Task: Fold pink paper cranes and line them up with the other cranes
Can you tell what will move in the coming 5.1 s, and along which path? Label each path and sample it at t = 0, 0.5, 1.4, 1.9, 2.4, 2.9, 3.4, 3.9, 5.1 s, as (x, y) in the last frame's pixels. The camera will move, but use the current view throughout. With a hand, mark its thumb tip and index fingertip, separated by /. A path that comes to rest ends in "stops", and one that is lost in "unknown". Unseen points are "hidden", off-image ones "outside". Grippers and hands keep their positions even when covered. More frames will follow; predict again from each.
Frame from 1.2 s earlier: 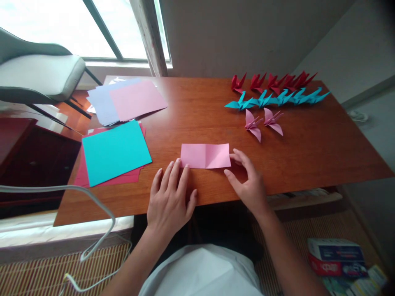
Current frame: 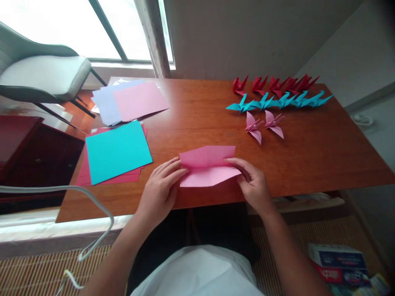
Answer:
creased pink origami paper square: (208, 167) (207, 166) (210, 157) (208, 159) (208, 160) (207, 160) (207, 161) (208, 161) (205, 163)
left hand: (177, 180)/(189, 170) (177, 164)/(186, 162) (188, 157)/(200, 150) (191, 146)/(196, 139) (193, 147)/(199, 133) (197, 146)/(198, 135) stops
right hand: (236, 173)/(227, 163) (227, 170)/(223, 157) (225, 149)/(238, 130) (222, 151)/(221, 144) (223, 151)/(221, 143) (223, 152)/(221, 145) (223, 153)/(222, 145) (225, 156)/(227, 148) (217, 169)/(205, 165)

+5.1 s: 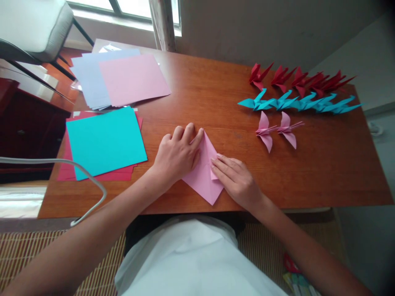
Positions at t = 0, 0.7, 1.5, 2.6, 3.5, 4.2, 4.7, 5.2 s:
left hand: (199, 149)/(202, 130) (198, 149)/(203, 130) (205, 169)/(209, 152) stops
right hand: (219, 176)/(206, 170) (216, 176)/(208, 169) (216, 175)/(208, 168) (209, 139)/(203, 135) (214, 147)/(209, 139) (205, 123)/(203, 118) (209, 130)/(207, 127) (206, 134)/(204, 126)

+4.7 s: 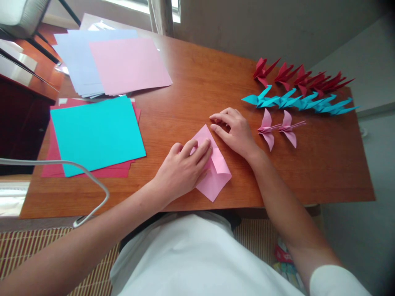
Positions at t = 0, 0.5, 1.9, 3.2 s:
left hand: (206, 166)/(212, 148) (206, 166)/(212, 150) (202, 162)/(210, 147) (199, 160)/(211, 152)
right hand: (212, 125)/(209, 122) (208, 130)/(206, 121) (214, 143)/(214, 125) (217, 149)/(215, 127)

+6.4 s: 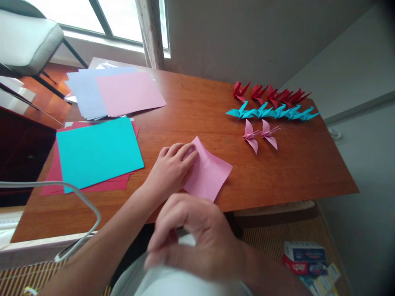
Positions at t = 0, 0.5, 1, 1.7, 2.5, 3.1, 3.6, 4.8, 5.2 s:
creased pink origami paper square: (205, 172) (200, 174) (198, 173) (199, 175) (197, 175) (198, 176) (202, 176) stops
left hand: (190, 166)/(198, 155) (189, 166)/(198, 155) (188, 159)/(190, 145) (191, 161)/(191, 157) (181, 169)/(183, 149) (183, 174)/(190, 151) (197, 182)/(202, 159) (199, 184)/(201, 163) (204, 188)/(201, 162)

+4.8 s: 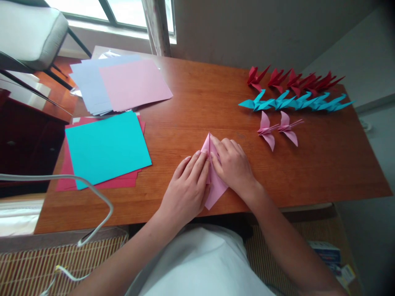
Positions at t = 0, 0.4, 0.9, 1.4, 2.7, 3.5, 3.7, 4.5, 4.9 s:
right hand: (213, 152)/(210, 136) (213, 154)/(208, 138) (213, 154)/(208, 139) (218, 160)/(214, 145) (217, 165)/(212, 154) (215, 160)/(210, 151) (213, 159)/(208, 151) (214, 159)/(209, 146) (211, 155)/(207, 138)

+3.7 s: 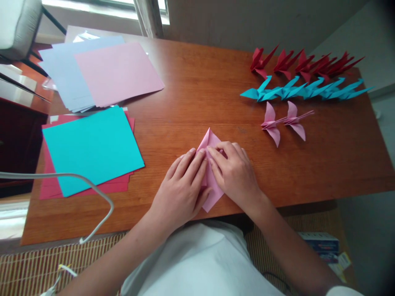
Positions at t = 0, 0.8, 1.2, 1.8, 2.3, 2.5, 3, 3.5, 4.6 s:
right hand: (212, 159)/(207, 150) (213, 159)/(207, 143) (210, 153)/(205, 134) (210, 149)/(207, 131) (210, 149)/(206, 131) (210, 148)/(206, 131) (210, 148)/(206, 131) (211, 146)/(206, 130) (200, 144)/(202, 128)

